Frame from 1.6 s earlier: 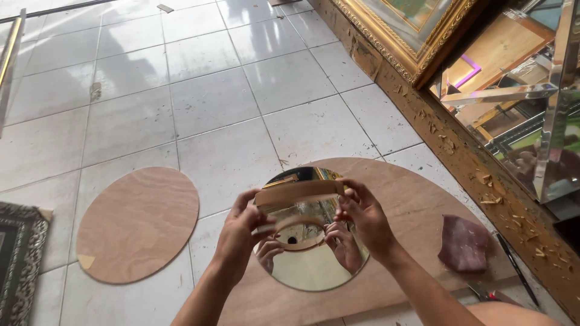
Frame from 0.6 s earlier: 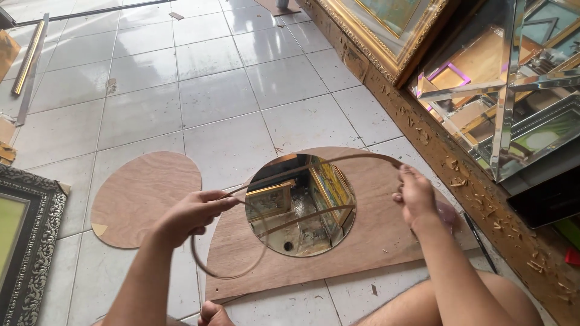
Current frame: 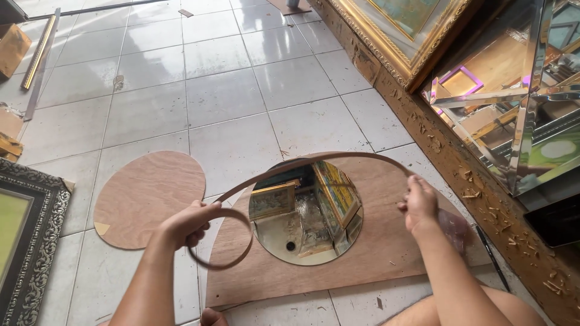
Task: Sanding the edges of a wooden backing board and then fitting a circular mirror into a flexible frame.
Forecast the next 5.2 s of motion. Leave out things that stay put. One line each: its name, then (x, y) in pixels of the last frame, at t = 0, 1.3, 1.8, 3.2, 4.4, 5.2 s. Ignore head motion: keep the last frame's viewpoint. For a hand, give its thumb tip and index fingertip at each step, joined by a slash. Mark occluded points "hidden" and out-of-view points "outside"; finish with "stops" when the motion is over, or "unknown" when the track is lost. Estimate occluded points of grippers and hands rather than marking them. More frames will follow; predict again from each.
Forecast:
flexible brown frame strip: (295, 163) (291, 159) (289, 159) (291, 159) (285, 162) (282, 157)
left hand: (224, 204)/(210, 211) (244, 221)/(248, 222) (242, 216)/(252, 213) (265, 250)/(284, 224) (240, 217)/(243, 217) (227, 215)/(241, 205)
right hand: (414, 177)/(409, 176) (362, 216)/(364, 196) (360, 216)/(363, 196) (363, 216)/(361, 198) (354, 207)/(358, 188) (358, 211)/(353, 191)

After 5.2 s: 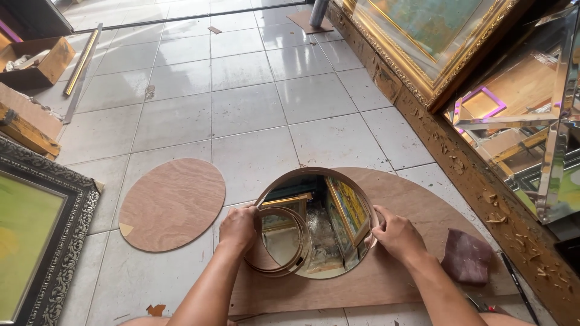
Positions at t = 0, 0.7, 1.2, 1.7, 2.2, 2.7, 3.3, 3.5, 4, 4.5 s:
flexible brown frame strip: (303, 170) (305, 170) (305, 171) (306, 170) (307, 166) (320, 158) (303, 164) stops
left hand: (245, 225)/(259, 215) (270, 232)/(271, 231) (263, 236)/(263, 223) (265, 239)/(259, 228) (283, 251)/(266, 221) (317, 284)/(295, 222) (272, 246)/(252, 205) (265, 246)/(251, 205) (277, 252)/(265, 212) (290, 250)/(286, 244)
right hand: (379, 231)/(374, 209) (374, 234)/(373, 213) (375, 233)/(376, 212) (374, 232)/(376, 212) (368, 232)/(376, 211) (364, 229)/(375, 204) (366, 231)/(371, 209) (366, 231)/(370, 210) (361, 232)/(370, 205) (361, 233)/(370, 210)

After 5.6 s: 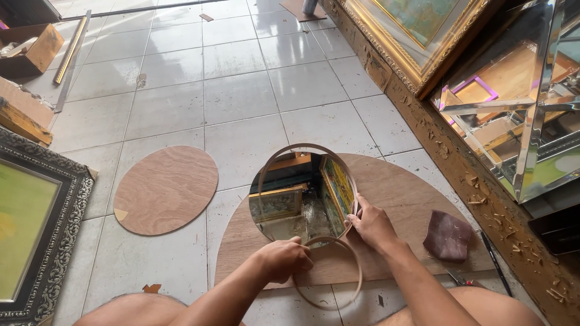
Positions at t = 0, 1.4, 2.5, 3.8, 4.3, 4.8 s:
flexible brown frame strip: (299, 146) (297, 161) (293, 163) (290, 153) stops
left hand: (293, 269)/(294, 275) (274, 218)/(266, 220) (241, 217)/(247, 208) (233, 200)/(240, 186) (241, 208)/(243, 188) (242, 206)/(244, 191)

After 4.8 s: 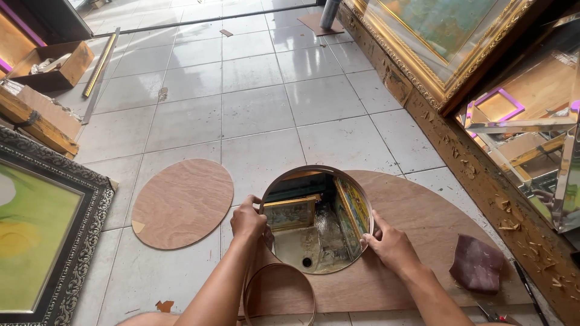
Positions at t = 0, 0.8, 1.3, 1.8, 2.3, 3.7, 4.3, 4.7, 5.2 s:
flexible brown frame strip: (308, 168) (319, 165) (324, 163) (326, 162) (329, 160) (338, 158) (326, 156) stops
left hand: (256, 220)/(260, 204) (265, 235)/(267, 205) (278, 225)/(272, 220) (293, 253)/(278, 218) (266, 228)/(266, 212) (305, 242)/(299, 238) (273, 219)/(274, 211) (279, 223)/(279, 219) (281, 239)/(286, 239)
right hand: (366, 236)/(375, 208) (376, 231)/(379, 224) (376, 238)/(371, 236) (370, 243)/(364, 241) (371, 239)/(370, 229) (356, 249)/(355, 249) (355, 248)/(353, 248) stops

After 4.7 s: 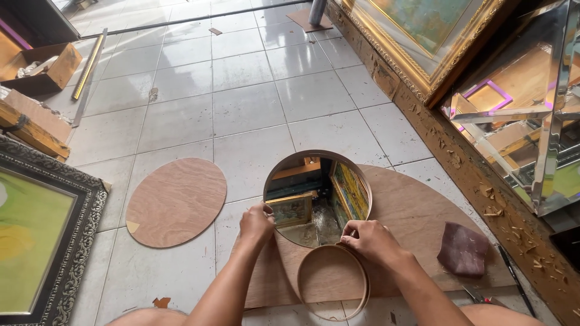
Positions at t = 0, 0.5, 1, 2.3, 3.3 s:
left hand: (273, 219)/(273, 215) (276, 235)/(280, 234) (278, 232)/(280, 234) (331, 253)/(325, 248) (317, 249)/(312, 246)

